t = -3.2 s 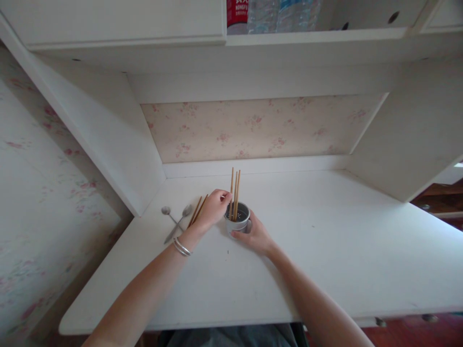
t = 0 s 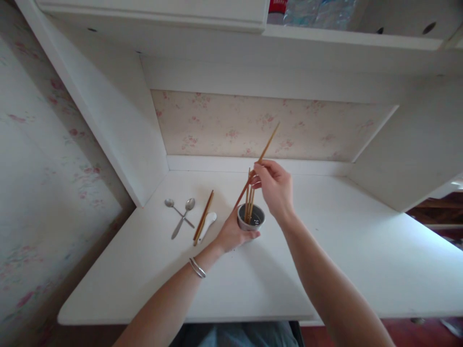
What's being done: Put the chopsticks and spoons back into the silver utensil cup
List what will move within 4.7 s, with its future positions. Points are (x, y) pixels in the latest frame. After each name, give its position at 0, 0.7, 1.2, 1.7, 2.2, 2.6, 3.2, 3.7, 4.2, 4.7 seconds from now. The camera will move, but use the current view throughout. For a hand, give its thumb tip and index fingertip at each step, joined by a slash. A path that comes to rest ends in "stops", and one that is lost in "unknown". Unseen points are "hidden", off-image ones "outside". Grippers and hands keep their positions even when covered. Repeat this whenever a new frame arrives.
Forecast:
wooden chopstick: (257, 166) (255, 195) (254, 196) hidden hidden hidden hidden hidden hidden hidden
wooden chopstick: (203, 215) (203, 215) (203, 215) (203, 215) (203, 215) (207, 213) (226, 170) (248, 188) stops
left hand: (261, 234)/(251, 209) (261, 235)/(250, 208) (260, 236)/(251, 209) (262, 237)/(257, 211) (210, 207)/(209, 211) (211, 212)/(205, 215) (229, 168)/(227, 171) (250, 191)/(249, 192) (250, 200)/(249, 200) (250, 194)/(249, 200)
right hand: (256, 166)/(252, 166) (256, 196)/(251, 200) (255, 199)/(249, 202) (248, 230)/(256, 202) stops

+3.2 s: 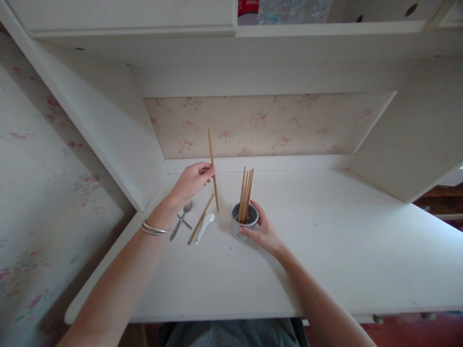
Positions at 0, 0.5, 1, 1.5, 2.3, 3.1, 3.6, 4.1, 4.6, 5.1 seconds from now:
wooden chopstick: (213, 171) (238, 187) (239, 192) (241, 190) (241, 190) hidden hidden hidden hidden hidden
wooden chopstick: (201, 219) (201, 219) (201, 219) (201, 219) (201, 219) (201, 219) (200, 222) (192, 200) (261, 177) (256, 194)
left hand: (217, 169)/(217, 171) (241, 190)/(240, 191) (242, 199)/(242, 199) (241, 192)/(241, 198) (237, 200)/(241, 198) unknown
right hand: (241, 229)/(250, 201) (241, 230)/(251, 202) (240, 230)/(250, 201) (241, 229)/(250, 201) (241, 230)/(250, 201) (221, 217)/(219, 217) (194, 209)/(198, 204) (191, 187)/(194, 193) (263, 169)/(258, 173) (258, 193)/(253, 198)

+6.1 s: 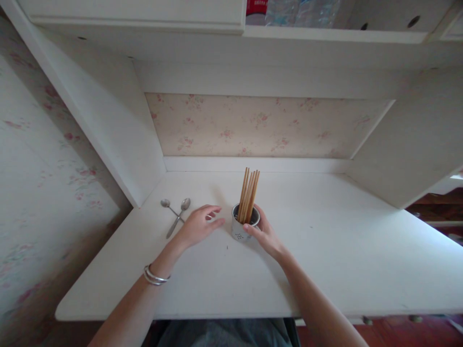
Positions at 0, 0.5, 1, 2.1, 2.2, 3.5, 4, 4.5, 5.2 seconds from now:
metal spoon with wide handle: (179, 217) (179, 217) (181, 216) (236, 191) (237, 195) (238, 202) stops
metal spoon with thin handle: (174, 212) (174, 212) (174, 212) (174, 212) (174, 212) (172, 208) (166, 205) (227, 192) (260, 200)
left hand: (223, 220)/(221, 209) (182, 215)/(176, 221) (185, 217)/(181, 220) (241, 193)/(237, 193) (242, 197)/(238, 197) (252, 234)/(245, 214) (252, 234)/(245, 212) unknown
right hand: (245, 225)/(249, 204) (245, 226)/(249, 205) (246, 226)/(250, 205) (245, 228)/(249, 205) (245, 228)/(249, 205) (171, 214)/(174, 213) (166, 213)/(167, 207) (221, 189)/(219, 187) (259, 202)/(255, 204)

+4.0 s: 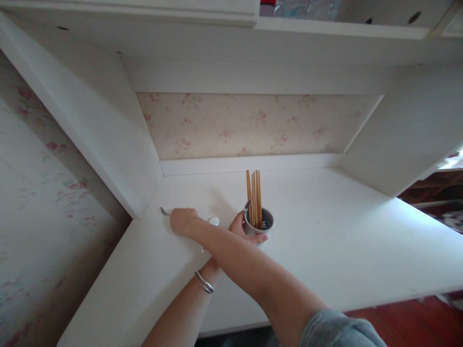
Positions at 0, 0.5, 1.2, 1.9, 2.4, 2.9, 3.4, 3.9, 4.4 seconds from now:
metal spoon with thin handle: (169, 214) (242, 197) (271, 201) stops
white ceramic spoon: (212, 224) (212, 224) (212, 224) (212, 224) (212, 224) (213, 229) (226, 209) (264, 209) (261, 222)
right hand: (171, 223)/(171, 216) (240, 195)/(235, 193) (272, 204)/(266, 206) (271, 206)/(264, 207) (260, 224)/(264, 203) (258, 228)/(263, 205) stops

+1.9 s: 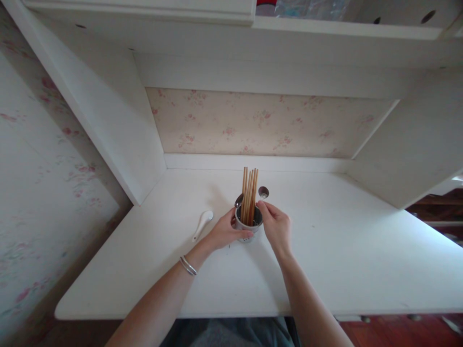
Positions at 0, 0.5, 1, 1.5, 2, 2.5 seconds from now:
white ceramic spoon: (204, 222) (204, 222) (205, 221) (218, 202) (254, 206) (250, 217)
left hand: (254, 237)/(250, 209) (252, 238)/(247, 208) (205, 227)/(198, 225) (219, 207)/(218, 208) (251, 204)/(248, 209) (247, 211)/(244, 205)
right hand: (261, 203)/(256, 205) (248, 220)/(256, 201) (246, 223)/(256, 202) stops

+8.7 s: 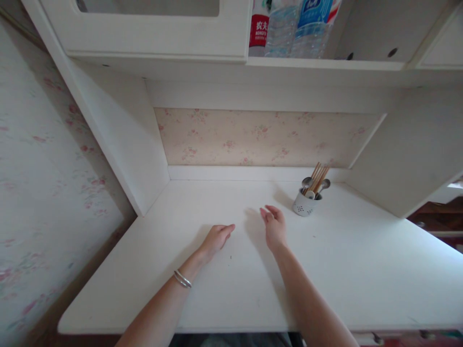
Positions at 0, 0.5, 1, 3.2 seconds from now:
silver utensil cup: (305, 201) (287, 206) (268, 210) (245, 246)
metal spoon with wide handle: (306, 183) (284, 186) (262, 188) hidden
metal spoon with thin handle: (325, 185) (300, 185) (275, 184) hidden
white ceramic spoon: (310, 195) (289, 197) (272, 198) (187, 194)
left hand: (235, 225)/(226, 237) (237, 225)/(228, 239) (230, 218)/(230, 210) (191, 180)/(187, 179)

